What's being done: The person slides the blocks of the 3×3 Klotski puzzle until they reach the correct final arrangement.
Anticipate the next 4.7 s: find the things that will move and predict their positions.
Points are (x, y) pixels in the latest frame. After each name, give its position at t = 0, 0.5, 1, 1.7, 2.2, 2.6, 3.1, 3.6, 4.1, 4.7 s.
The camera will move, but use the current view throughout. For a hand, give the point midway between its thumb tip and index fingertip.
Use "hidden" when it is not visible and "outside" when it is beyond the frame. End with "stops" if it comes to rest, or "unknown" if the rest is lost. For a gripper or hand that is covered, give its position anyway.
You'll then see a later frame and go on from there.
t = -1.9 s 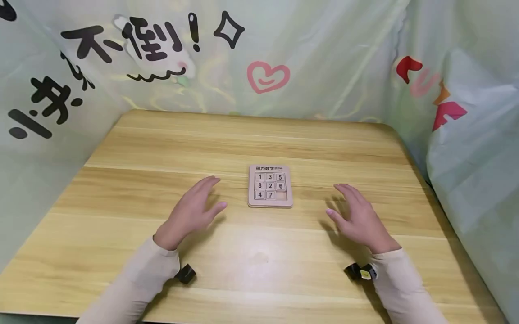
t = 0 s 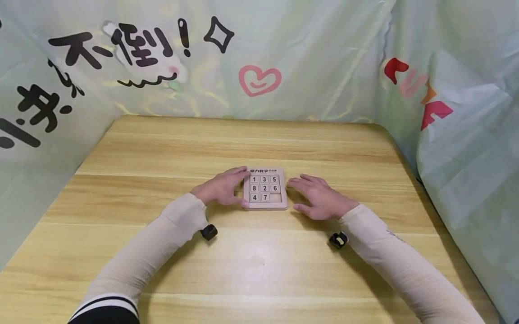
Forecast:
right hand: (295, 196) (289, 197) (285, 200) (283, 201) unknown

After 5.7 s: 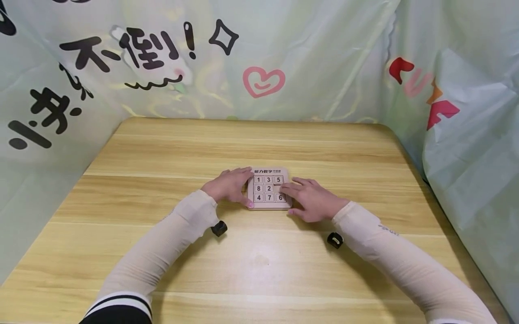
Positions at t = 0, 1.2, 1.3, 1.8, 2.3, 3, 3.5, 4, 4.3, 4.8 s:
right hand: (287, 201) (285, 191) (287, 189) (289, 188) (289, 188) (290, 193) (291, 197) (291, 197) (290, 194) (288, 191)

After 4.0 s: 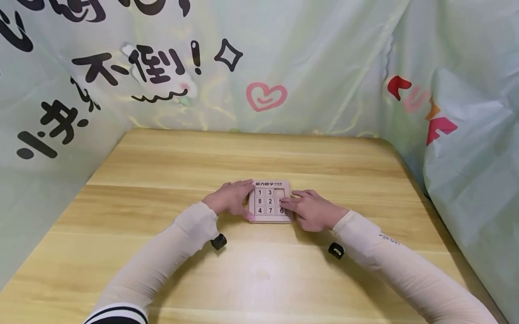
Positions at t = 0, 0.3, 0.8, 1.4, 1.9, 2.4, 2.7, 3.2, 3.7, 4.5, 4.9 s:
right hand: (292, 209) (292, 206) (289, 202) (286, 202) (283, 201) (280, 201) (280, 202) (281, 201) (286, 200) (294, 199) (294, 200)

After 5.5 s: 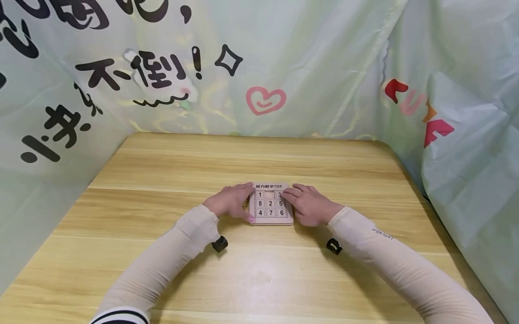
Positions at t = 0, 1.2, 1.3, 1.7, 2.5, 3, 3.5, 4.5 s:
right hand: (292, 201) (281, 210) unknown

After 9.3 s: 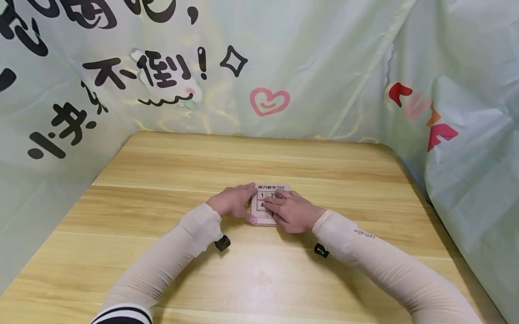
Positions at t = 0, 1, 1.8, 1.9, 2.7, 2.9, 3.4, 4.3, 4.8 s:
right hand: (272, 210) (278, 210) (284, 222) (283, 222) (275, 222) (273, 223) (273, 223) (277, 216) (280, 214)

